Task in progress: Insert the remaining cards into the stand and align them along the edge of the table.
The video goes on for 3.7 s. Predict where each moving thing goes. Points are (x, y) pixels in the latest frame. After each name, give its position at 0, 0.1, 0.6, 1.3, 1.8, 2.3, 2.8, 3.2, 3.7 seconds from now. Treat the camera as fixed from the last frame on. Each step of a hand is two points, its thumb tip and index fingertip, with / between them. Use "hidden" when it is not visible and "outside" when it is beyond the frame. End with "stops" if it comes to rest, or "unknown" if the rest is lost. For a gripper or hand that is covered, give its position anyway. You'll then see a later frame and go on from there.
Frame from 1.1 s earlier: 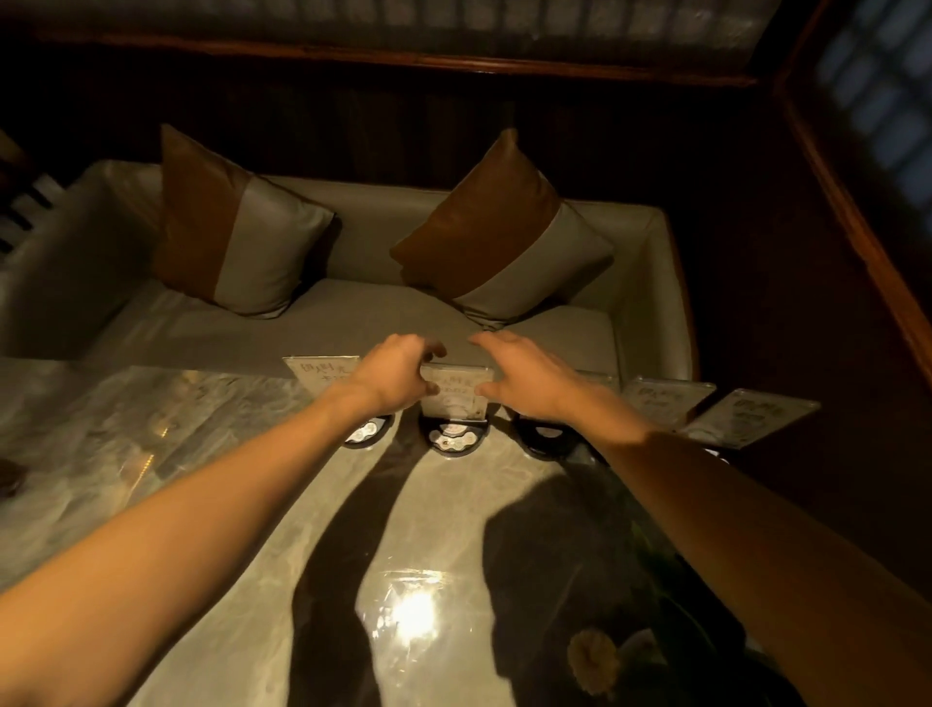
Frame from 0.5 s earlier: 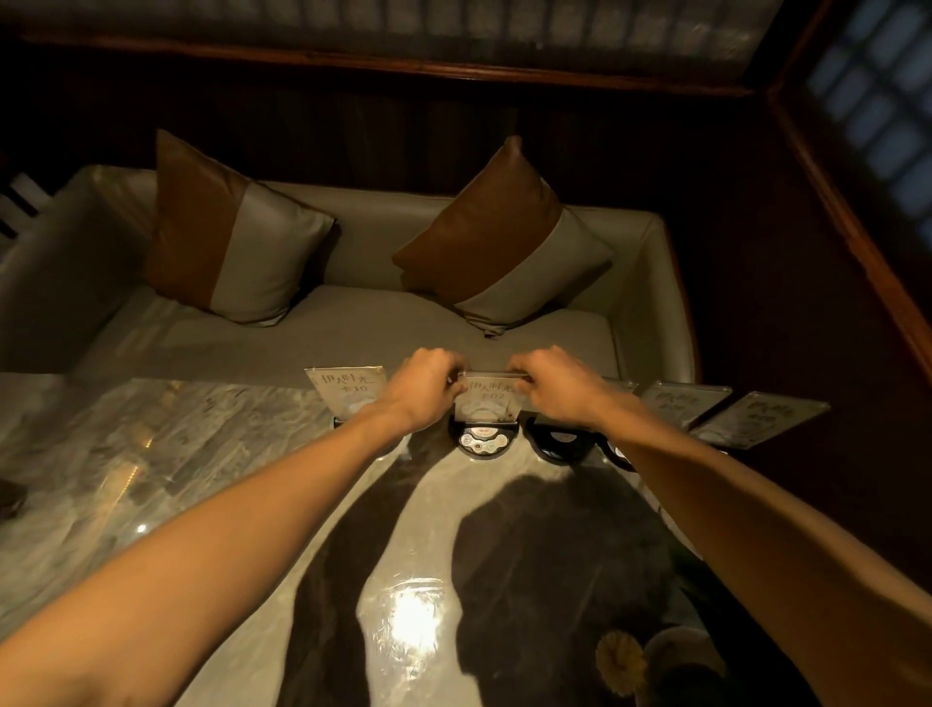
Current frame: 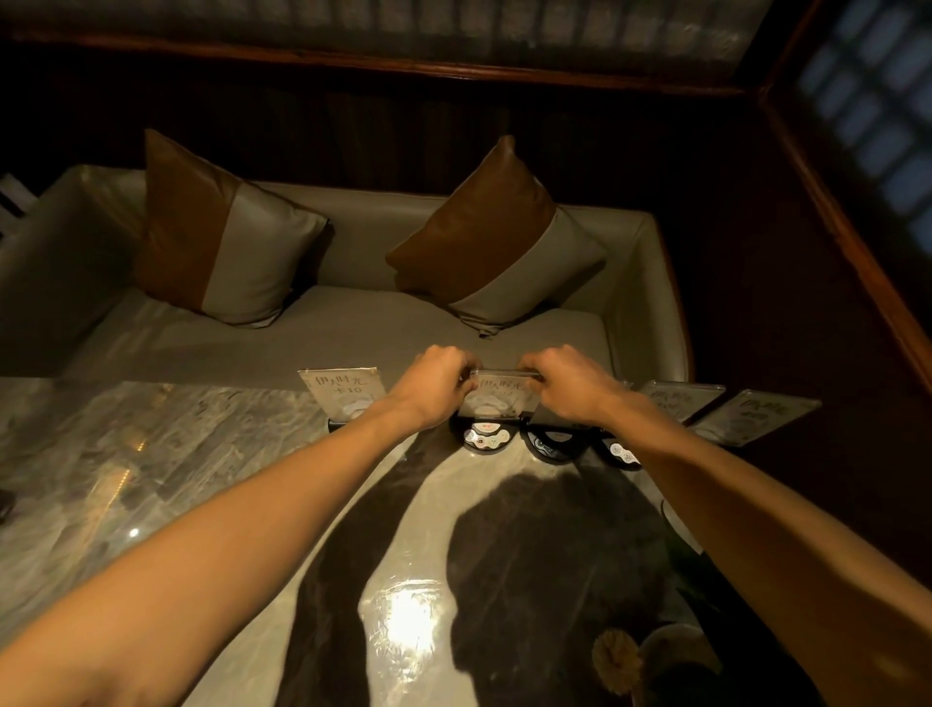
clear card stand with round black base: (494, 408) (494, 408) (491, 408) (471, 415) stops
clear card stand with round black base: (349, 407) (349, 407) (349, 407) (361, 411) (364, 406) (395, 405) stops
left hand: (471, 381)/(475, 379) (471, 380)/(474, 381) (467, 378)/(470, 378) (350, 399)/(355, 363) (331, 373)/(333, 372) (367, 369)/(371, 366) (374, 367)/(379, 364) (376, 368)/(379, 366) (409, 374)/(408, 342)
right hand: (527, 386)/(515, 382) (530, 383)/(517, 380) (519, 384)/(510, 379) (422, 381)/(422, 344) (386, 367)/(383, 370) (423, 368)/(420, 370) (433, 369)/(432, 371) (435, 370)/(431, 371) (462, 377)/(469, 343)

